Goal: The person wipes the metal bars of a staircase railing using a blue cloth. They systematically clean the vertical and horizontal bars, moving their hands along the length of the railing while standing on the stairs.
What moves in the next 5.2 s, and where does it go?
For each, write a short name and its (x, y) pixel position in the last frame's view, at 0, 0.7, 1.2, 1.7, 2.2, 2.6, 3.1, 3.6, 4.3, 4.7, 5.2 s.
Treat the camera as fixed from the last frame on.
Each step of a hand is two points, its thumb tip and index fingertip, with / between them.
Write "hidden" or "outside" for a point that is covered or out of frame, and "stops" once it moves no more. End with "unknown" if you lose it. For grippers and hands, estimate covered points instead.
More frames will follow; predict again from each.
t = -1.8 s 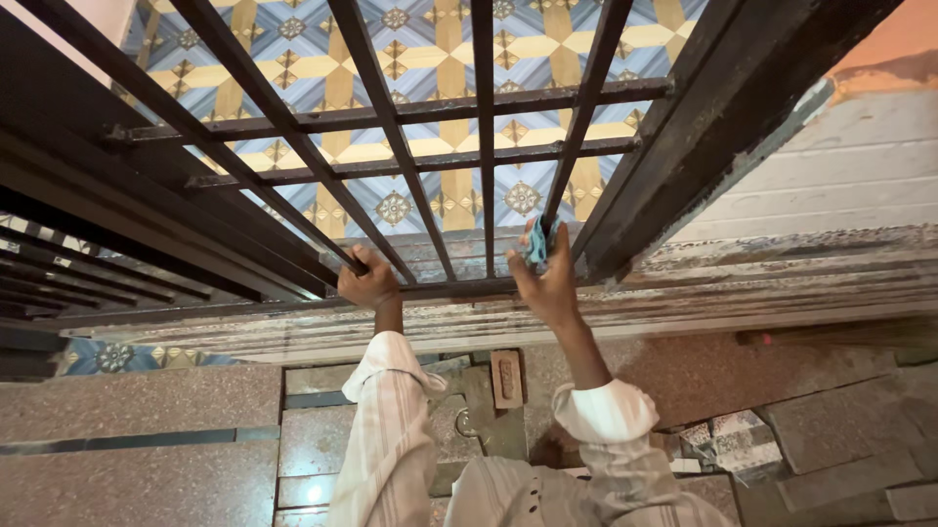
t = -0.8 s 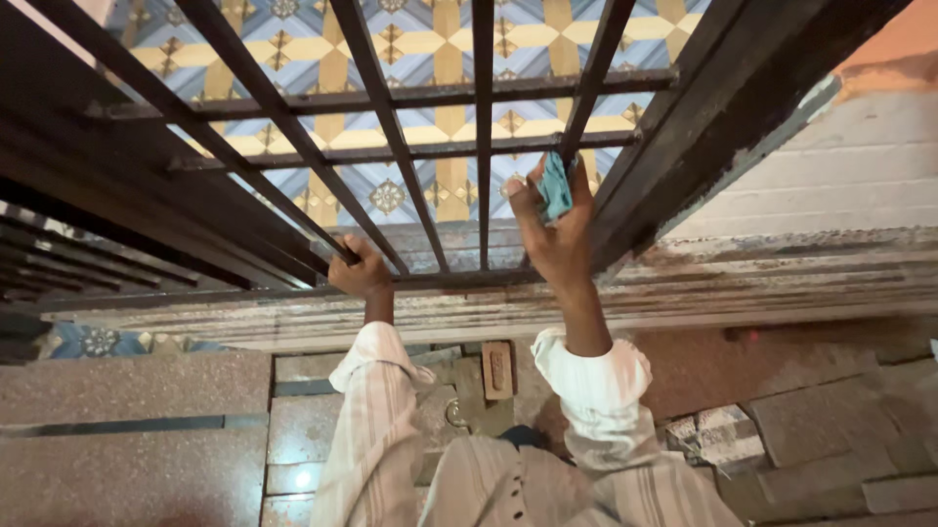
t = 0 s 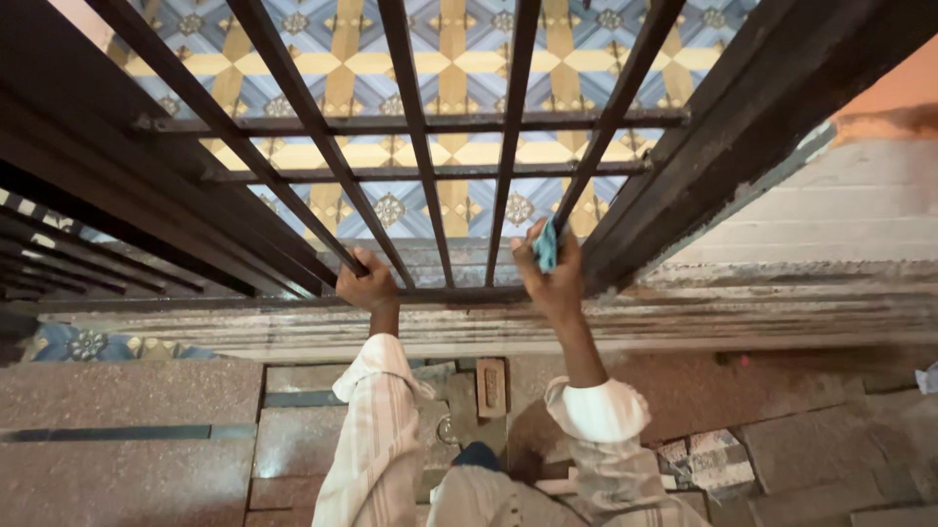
blue cloth: (545, 246) (532, 277) (566, 205) (539, 269) (573, 200) (557, 235) (573, 206) (536, 270) (566, 207) (532, 274) (569, 205)
right hand: (516, 245)/(533, 238) (519, 266)/(529, 267) (542, 186)/(556, 206) (522, 253)/(534, 273) (544, 184)/(556, 191) (535, 219)/(544, 240) (536, 196)/(550, 202) (521, 249)/(535, 274) (537, 190)/(554, 215) (516, 258)/(526, 269) (537, 194)/(560, 189)

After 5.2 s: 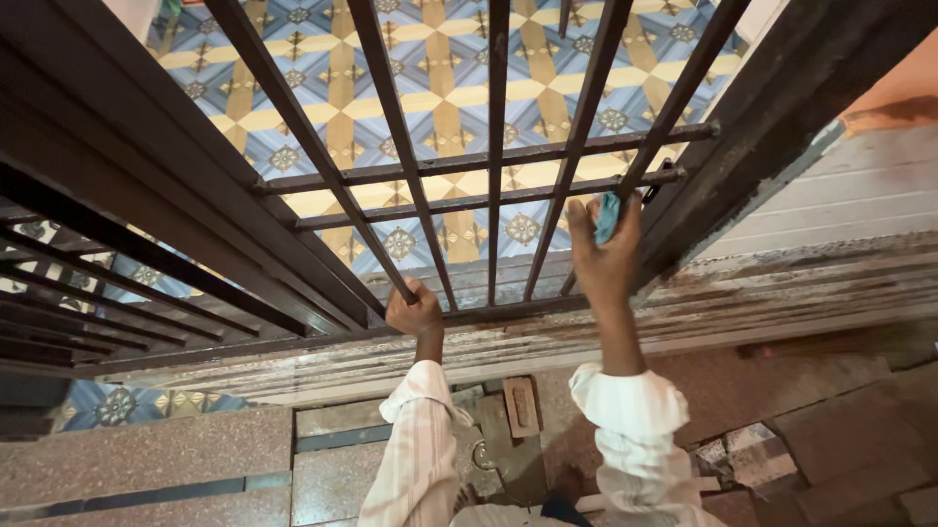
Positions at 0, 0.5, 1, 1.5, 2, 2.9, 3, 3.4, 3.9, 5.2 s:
blue cloth: (607, 218) (563, 285) (572, 293) (538, 293) (538, 301) (540, 300) (540, 297) (543, 298) (541, 306) (531, 275)
right hand: (576, 211)/(596, 205) (542, 291)/(568, 271) (566, 304)/(583, 284) (537, 313)/(545, 289) (534, 317)/(544, 292) (536, 311)/(545, 295) (537, 314)/(546, 297) (537, 315)/(549, 296) (528, 312)/(546, 290) (528, 285)/(544, 261)

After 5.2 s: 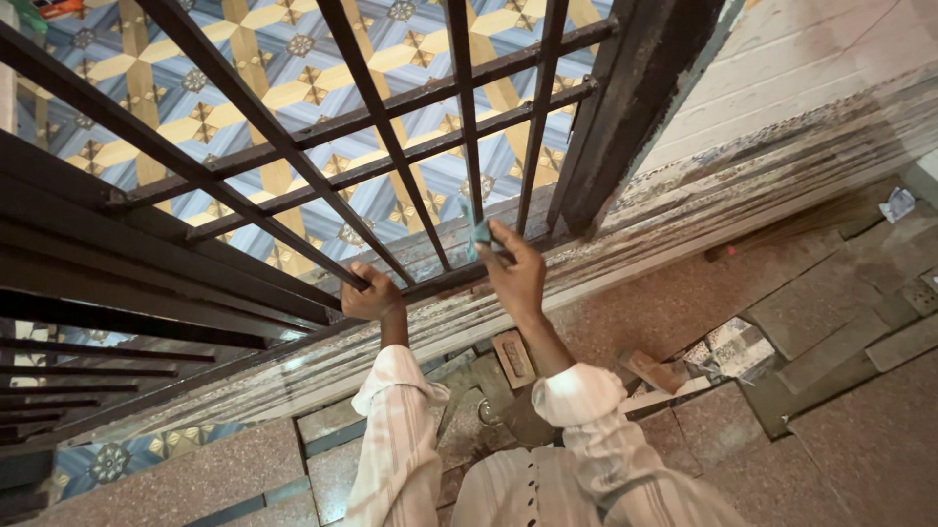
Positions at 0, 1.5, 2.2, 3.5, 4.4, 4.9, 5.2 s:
blue cloth: (478, 234) (476, 239) (480, 242) (480, 190) (487, 253) (494, 164) (489, 166)
right hand: (477, 245)/(488, 217) (459, 237)/(476, 235) (464, 235)/(468, 234) (452, 183)/(459, 186) (475, 244)/(474, 245) (480, 172)/(459, 183) (483, 172)/(459, 181)

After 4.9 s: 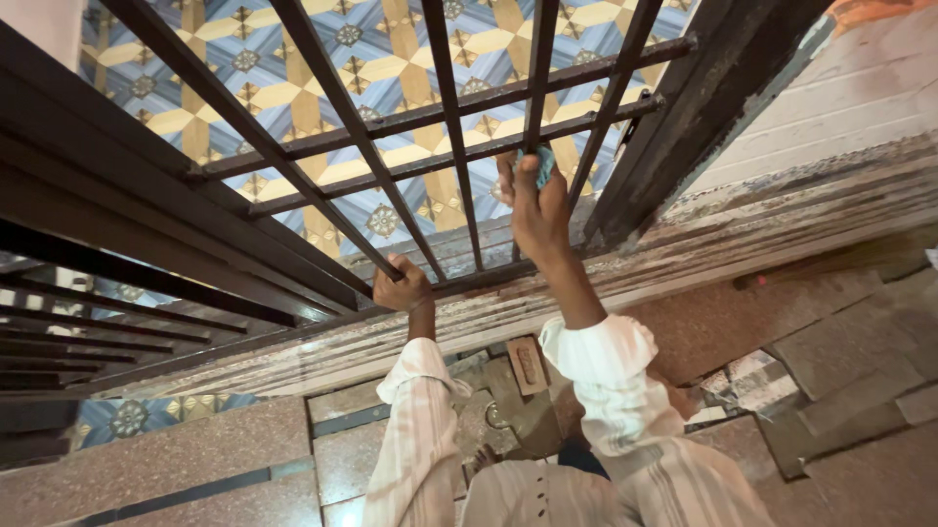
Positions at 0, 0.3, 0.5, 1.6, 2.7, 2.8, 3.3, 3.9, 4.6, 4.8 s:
blue cloth: (542, 165) (538, 167) (539, 170) (516, 247) (538, 167) (541, 168) (527, 237) (527, 235) (520, 250) (524, 240)
right hand: (528, 172)/(504, 181) (533, 172)/(504, 178) (538, 173)/(506, 175) (522, 240)/(507, 251) (526, 167)/(511, 181) (532, 173)/(512, 180) (517, 236)/(510, 246) (518, 228)/(504, 224) (501, 246)/(508, 247) (508, 232)/(503, 232)

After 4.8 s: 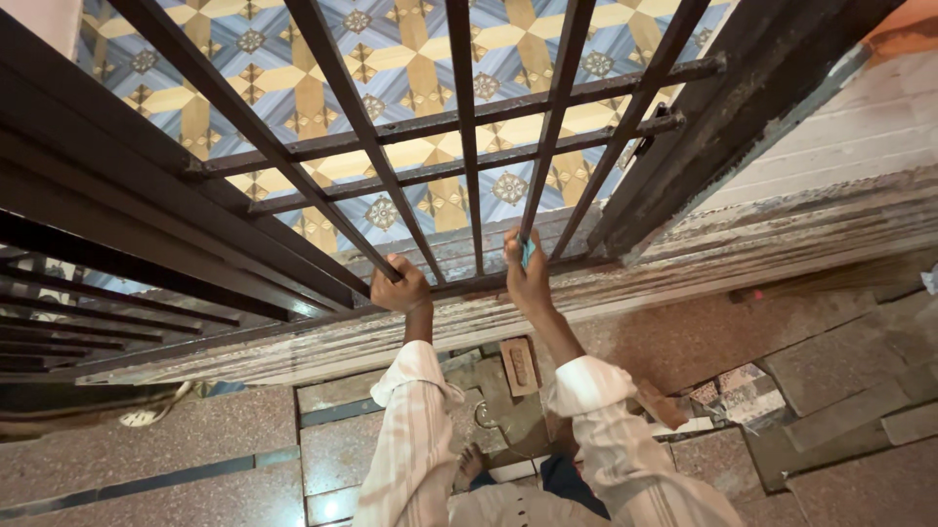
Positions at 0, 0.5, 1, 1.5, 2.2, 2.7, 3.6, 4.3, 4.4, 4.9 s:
blue cloth: (526, 250) (544, 218) (523, 259) (531, 221) (534, 186) (530, 204) (532, 195) (517, 232) (523, 194) (514, 254)
right hand: (511, 241)/(505, 240) (531, 213)/(519, 217) (509, 244)/(506, 248) (506, 200)/(504, 217) (493, 188)/(520, 206) (499, 181)/(521, 213) (496, 174)/(520, 203) (495, 205)/(507, 232) (492, 180)/(507, 199) (493, 244)/(509, 261)

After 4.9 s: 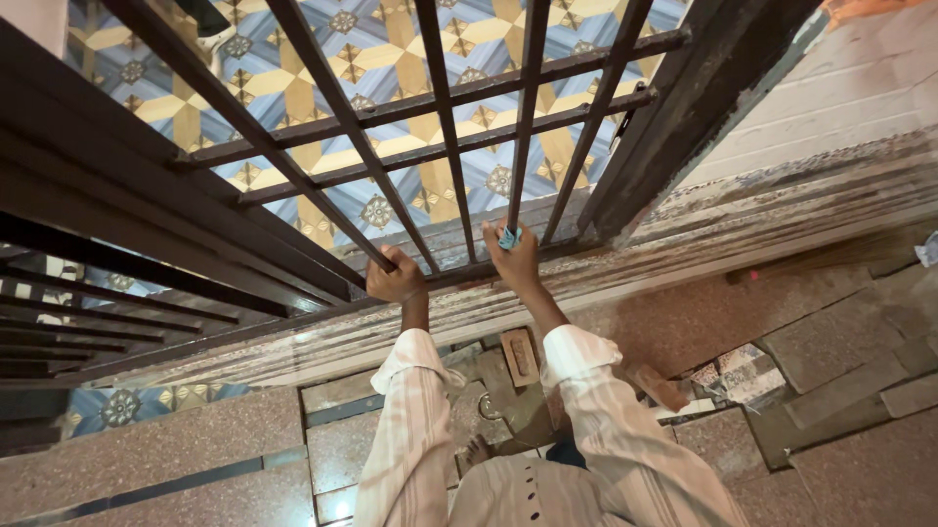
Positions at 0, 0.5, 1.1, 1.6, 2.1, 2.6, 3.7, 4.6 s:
blue cloth: (507, 237) (512, 176) (506, 226) (512, 211) (516, 194) (513, 247) (513, 238) (518, 199)
right hand: (486, 228)/(503, 244) (478, 163)/(505, 188) (478, 213)/(495, 231) (488, 203)/(504, 218) (480, 187)/(504, 206) (495, 233)/(506, 245) (488, 230)/(509, 247) (489, 188)/(511, 208)

